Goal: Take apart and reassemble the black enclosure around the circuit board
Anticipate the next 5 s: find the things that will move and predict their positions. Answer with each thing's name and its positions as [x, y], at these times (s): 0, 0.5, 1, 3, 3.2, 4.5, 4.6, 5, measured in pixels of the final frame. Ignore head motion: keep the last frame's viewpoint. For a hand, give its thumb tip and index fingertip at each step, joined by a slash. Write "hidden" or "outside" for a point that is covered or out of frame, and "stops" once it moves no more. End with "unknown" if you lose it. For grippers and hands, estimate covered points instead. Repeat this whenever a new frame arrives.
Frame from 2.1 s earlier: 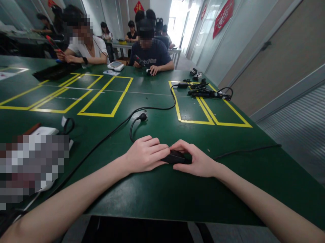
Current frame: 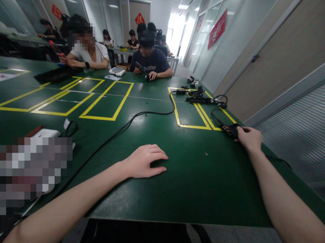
black enclosure top cover: [235, 129] hidden hidden hidden hidden [167, 147] [167, 146] [162, 144]
black enclosure bottom shell: [229, 134] [230, 131] [229, 131] hidden [217, 130] [176, 176] [173, 177] [173, 177]
green circuit board with power cord: [227, 129] [230, 127] [232, 127] hidden [225, 128] [171, 162] stops
left hand: [165, 171]/[167, 163] [165, 171]/[166, 165] [165, 170]/[165, 165] [164, 170]/[164, 167] [164, 170]/[164, 167] [166, 179]/[167, 153] [166, 177]/[167, 153] [161, 163]/[163, 158]
right hand: [233, 129]/[233, 131] [228, 126]/[241, 123] [223, 128]/[228, 130] unknown

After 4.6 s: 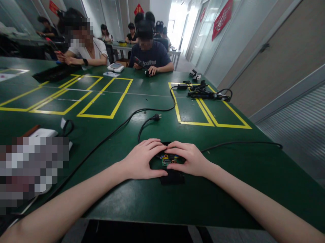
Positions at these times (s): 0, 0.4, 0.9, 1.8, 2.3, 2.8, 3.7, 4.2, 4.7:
black enclosure bottom shell: [173, 178] [173, 178] [173, 178] [167, 169] [168, 167] [168, 167] [168, 167] [167, 159] [167, 162]
green circuit board with power cord: [170, 160] [169, 161] [169, 164] [165, 156] [164, 153] [165, 153] [166, 164] [164, 155] [165, 158]
left hand: [165, 176]/[167, 151] [160, 162]/[162, 156] [157, 168]/[157, 165] [154, 156]/[151, 157] [153, 153]/[150, 155] [154, 153]/[151, 155] [153, 163]/[151, 165] [154, 156]/[154, 156] [155, 158]/[152, 163]
right hand: [165, 166]/[163, 155] [173, 160]/[169, 159] [175, 159]/[176, 161] [175, 174]/[172, 170] [171, 157]/[167, 151] [172, 154]/[166, 151] [176, 162]/[177, 163] [174, 156]/[173, 155] [175, 161]/[179, 162]

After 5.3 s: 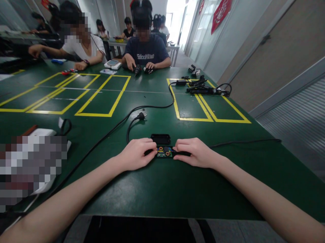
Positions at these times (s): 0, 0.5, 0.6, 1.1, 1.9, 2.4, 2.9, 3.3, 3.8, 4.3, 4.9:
black enclosure top cover: [160, 138] [160, 138] [160, 138] [161, 138] [165, 140] [165, 140] [165, 141] [166, 142] [166, 142] [165, 146] [166, 147]
left hand: [154, 152]/[151, 158] [153, 149]/[153, 153] [153, 149]/[154, 151] [154, 148]/[156, 145] [155, 149]/[159, 148] [154, 150]/[159, 149] [154, 150]/[157, 151] [155, 153]/[157, 152] [157, 157]/[157, 152] [161, 160]/[153, 151] [159, 154]/[160, 145]
right hand: [172, 159]/[176, 157] [169, 158]/[174, 156] [169, 156]/[173, 154] [171, 145]/[164, 145] [173, 145]/[168, 139] [173, 144]/[167, 140] [174, 145]/[168, 141] [175, 142]/[167, 142] [174, 145]/[166, 143] [173, 153]/[167, 147] [169, 153]/[163, 146]

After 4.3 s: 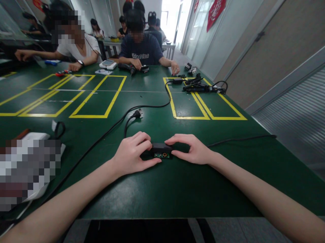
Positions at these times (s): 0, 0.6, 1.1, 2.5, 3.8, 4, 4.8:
black enclosure top cover: [161, 146] [163, 146] [163, 148] [164, 149] [242, 100] [238, 104] [228, 114]
black enclosure bottom shell: [162, 158] [163, 152] [162, 153] [164, 154] [235, 103] [233, 106] [227, 117]
left hand: [158, 160]/[150, 152] [157, 154]/[157, 145] [159, 155]/[158, 148] [160, 155]/[159, 148] [159, 162]/[160, 161] stops
right hand: [170, 153]/[164, 147] [166, 153]/[160, 146] [165, 154]/[161, 148] [163, 156]/[164, 152] [230, 103]/[242, 105] unknown

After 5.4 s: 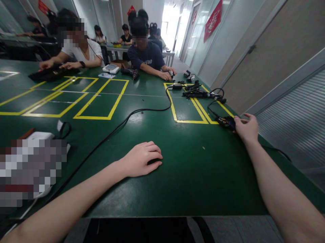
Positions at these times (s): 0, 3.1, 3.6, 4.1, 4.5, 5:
black enclosure bottom shell: [225, 126] [225, 127] [225, 127] [225, 127] [224, 122] [211, 124]
green circuit board with power cord: [222, 122] [229, 124] [229, 124] [229, 124] [229, 118] [214, 120]

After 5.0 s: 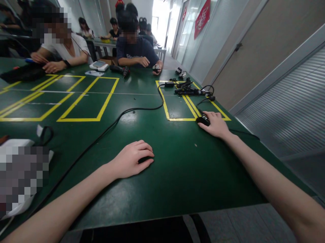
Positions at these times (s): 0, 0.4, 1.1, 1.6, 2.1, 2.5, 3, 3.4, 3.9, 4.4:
black enclosure bottom shell: [202, 122] [160, 155] [153, 163] [153, 163] [153, 163] [153, 163] [154, 160] [153, 155] [152, 151] [151, 150]
green circuit board with power cord: [205, 117] [156, 147] [152, 149] [150, 146] [151, 143] [150, 158] [153, 156] [152, 151] [152, 147] [151, 146]
left hand: [151, 161]/[152, 161] [148, 156]/[151, 146] [148, 160]/[151, 147] [147, 158]/[145, 140] [137, 147]/[138, 148] [134, 158]/[136, 160] [138, 159]/[141, 160] [139, 155]/[142, 155] [139, 151]/[143, 152] [139, 146]/[140, 151]
right hand: [196, 125]/[199, 115] [157, 162]/[148, 142] [163, 148]/[162, 150] [162, 147]/[161, 149] [163, 146]/[161, 148] [163, 159]/[161, 159] [166, 159]/[164, 159] [163, 157]/[161, 154] [161, 149]/[158, 148] [160, 151]/[158, 151]

